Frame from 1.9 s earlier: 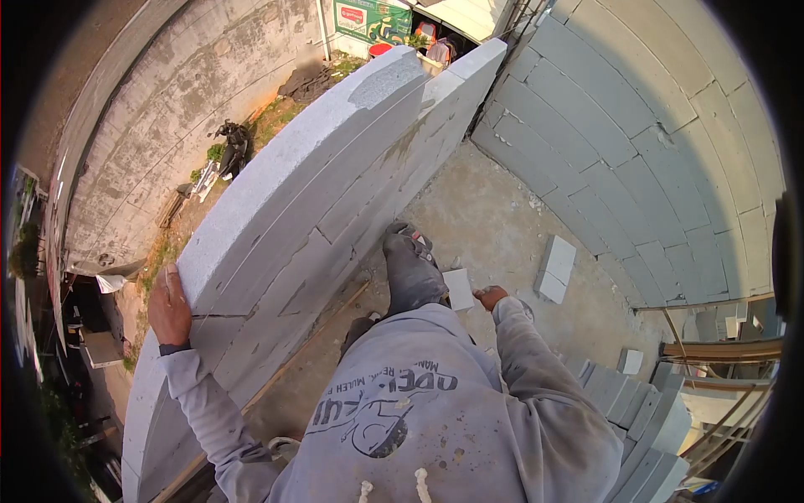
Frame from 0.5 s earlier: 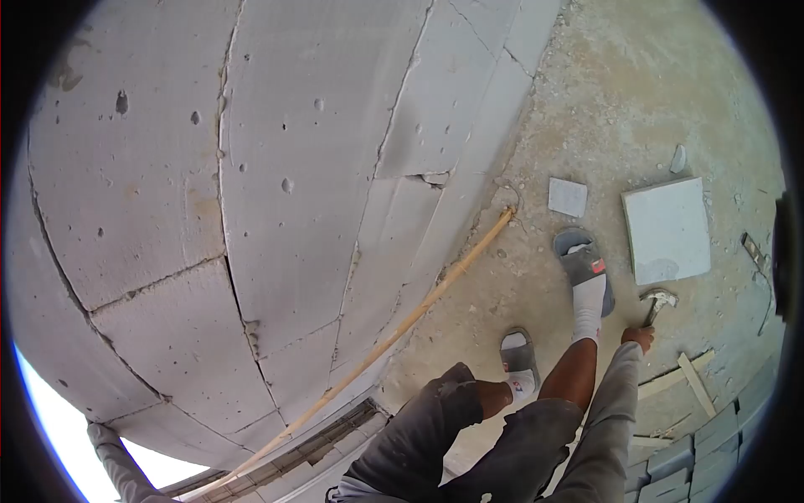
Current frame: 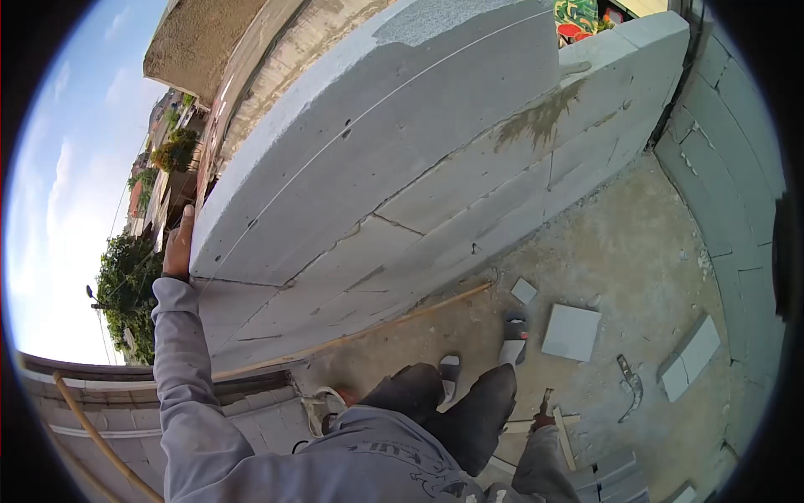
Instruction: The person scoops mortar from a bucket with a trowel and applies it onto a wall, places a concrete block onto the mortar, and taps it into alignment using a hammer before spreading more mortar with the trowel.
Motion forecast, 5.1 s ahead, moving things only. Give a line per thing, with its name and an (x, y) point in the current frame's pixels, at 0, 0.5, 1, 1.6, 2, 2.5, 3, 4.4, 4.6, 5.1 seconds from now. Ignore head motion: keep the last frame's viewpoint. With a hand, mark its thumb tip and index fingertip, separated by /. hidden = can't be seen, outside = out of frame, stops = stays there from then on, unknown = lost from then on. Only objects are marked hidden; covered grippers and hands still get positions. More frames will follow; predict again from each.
claw hammer: (545, 405) (608, 208) hidden (64, 176) (104, 185) (111, 141) (238, 157) outside (293, 59) (271, 78)
left hand: (188, 211)/(197, 232) (189, 211)/(200, 242) (184, 213)/(200, 244) (185, 215)/(201, 244) (184, 219)/(200, 244) (186, 217)/(201, 244) (189, 212)/(201, 236) (190, 194)/(208, 210) stops
right hand: (530, 421)/(535, 419) (585, 259)/(587, 274) unknown

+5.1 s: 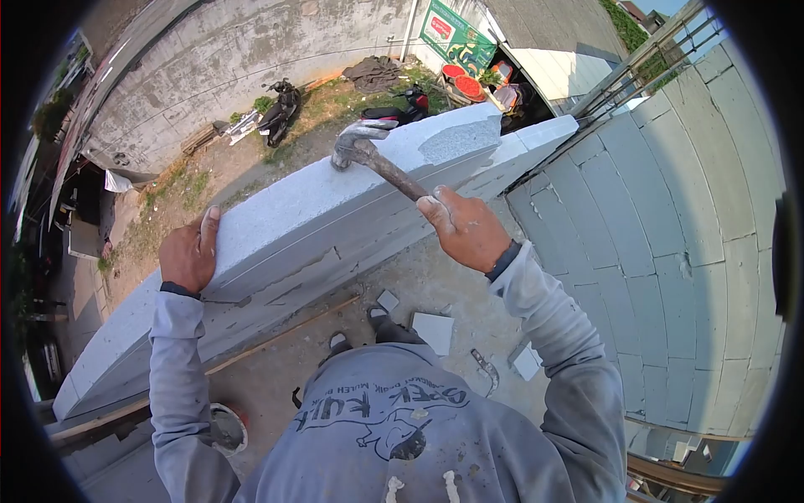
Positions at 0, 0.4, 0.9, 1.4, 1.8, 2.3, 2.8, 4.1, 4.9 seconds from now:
claw hammer: (389, 171) (407, 119) (381, 129) (358, 151) (369, 181) (356, 137) (352, 154) (381, 205) (496, 151)
left hand: (214, 211)/(208, 226) (214, 212)/(209, 225) (211, 213)/(207, 232) (211, 214)/(208, 233) (205, 218)/(205, 228) (176, 248)/(176, 256) (175, 249)/(175, 255) (176, 248)/(176, 257) (341, 170)/(320, 158)
right hand: (429, 203)/(444, 208) (432, 180)/(441, 194) (408, 180)/(423, 195) (399, 191)/(419, 202) (408, 205)/(421, 228) (380, 192)/(379, 229) (360, 221)/(373, 246) (416, 248)/(424, 253) (525, 191)/(527, 197)

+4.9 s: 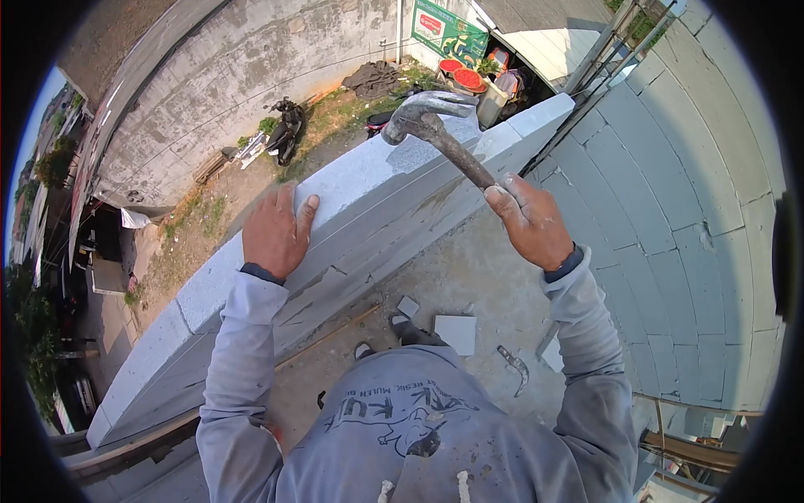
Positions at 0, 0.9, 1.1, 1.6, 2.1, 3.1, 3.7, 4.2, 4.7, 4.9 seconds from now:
claw hammer: (457, 152) (374, 202) (365, 173) (354, 183) (351, 193) (432, 156) (446, 111) (497, 154) (467, 412) (442, 455)
left hand: (308, 199)/(290, 188) (313, 200)/(296, 183) (313, 198)/(297, 182) (314, 198)/(299, 184) (315, 199)/(298, 184) (306, 206)/(286, 194) (306, 208)/(287, 196) (312, 204)/(293, 190) (325, 244)/(312, 210) (397, 321)/(394, 288)
right hand: (493, 192)/(502, 196) (434, 190)/(447, 182) (439, 172)/(451, 167) (436, 170)/(448, 167) (434, 189)/(447, 187) (436, 190)/(457, 201) (433, 168)/(450, 189) (515, 212)/(510, 236) (459, 437)/(462, 436) (429, 472)/(435, 472)

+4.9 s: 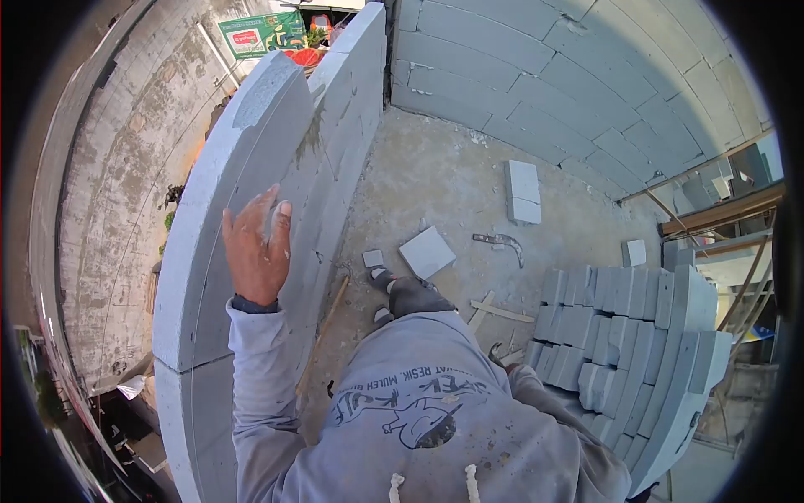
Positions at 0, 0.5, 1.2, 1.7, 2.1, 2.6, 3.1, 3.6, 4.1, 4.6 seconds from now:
claw hammer: (499, 358) (468, 359) (497, 314) stops
mortar trowel: (334, 475) (334, 475) (334, 475) (334, 475) (334, 475) (337, 473) (330, 449) (330, 444) (345, 441) (337, 446)
left hand: (289, 212)/(276, 194) (354, 331)/(346, 327) (476, 291)/(467, 287) (462, 272)/(453, 268) (488, 333)/(482, 323) (440, 398)/(439, 387) (422, 434)/(420, 424) (410, 444)/(408, 437) (408, 454)/(407, 446) (409, 452)/(409, 442)
right hand: (493, 376)/(499, 373) (489, 377)/(489, 379) (526, 353)/(527, 354) (400, 431)/(394, 428) (356, 436)/(353, 433) (340, 491)/(338, 493) (341, 467)/(336, 466) (332, 460)/(334, 463) (347, 458)/(342, 457) (338, 459)/(333, 458)

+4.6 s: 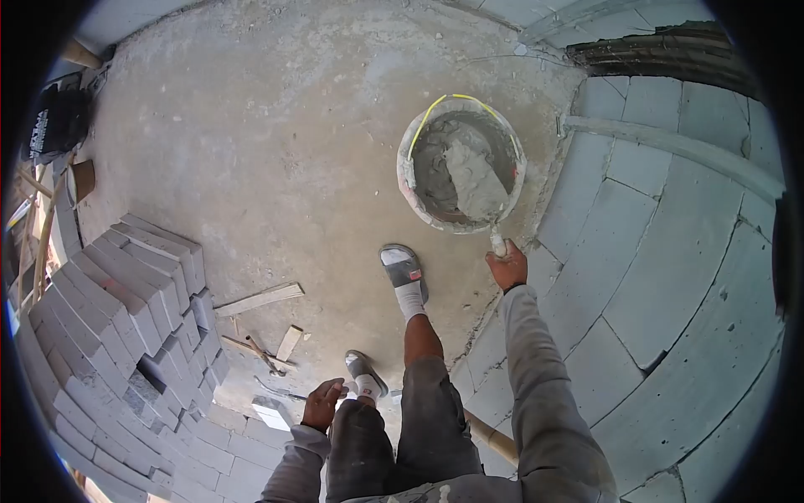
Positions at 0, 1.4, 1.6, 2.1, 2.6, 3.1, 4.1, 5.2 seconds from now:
mortar trowel: (482, 199) outside outside outside outside outside outside outside
left hand: (337, 386)/(340, 381) (313, 450)/(311, 438) (383, 470)/(378, 460) (403, 486)/(400, 478) (399, 490)/(398, 484) outside outside outside
right hand: (489, 253)/(500, 247) outside outside outside outside outside outside outside

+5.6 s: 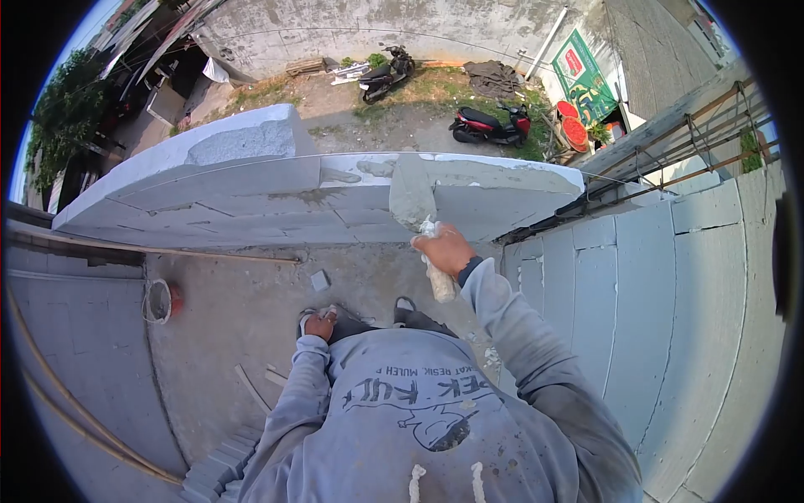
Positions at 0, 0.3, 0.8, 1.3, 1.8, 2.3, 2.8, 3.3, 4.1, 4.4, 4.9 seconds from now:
mortar trowel: (420, 214) (369, 211) (583, 223) (408, 256) (460, 211) (368, 103) (247, 132) (157, 80) (148, 300) (153, 296) (147, 301)
left hand: (332, 311)/(326, 314) (334, 308)/(334, 310) (331, 304)/(331, 305) (327, 308)/(319, 306) (310, 334)/(307, 334) (303, 315)/(302, 316) (252, 330)/(255, 330) (204, 317)/(209, 322) (216, 383)/(220, 382) (215, 396)/(222, 396) (188, 376)/(193, 375)
right hand: (417, 240)/(428, 242) (382, 248)/(391, 243) (575, 244)/(581, 244) (441, 287)/(443, 267) (500, 243)/(500, 226) (428, 76)/(422, 66) (234, 94)/(243, 88) (121, 49)/(123, 35) (149, 291)/(148, 287) (155, 292)/(155, 289) (152, 303)/(155, 301)

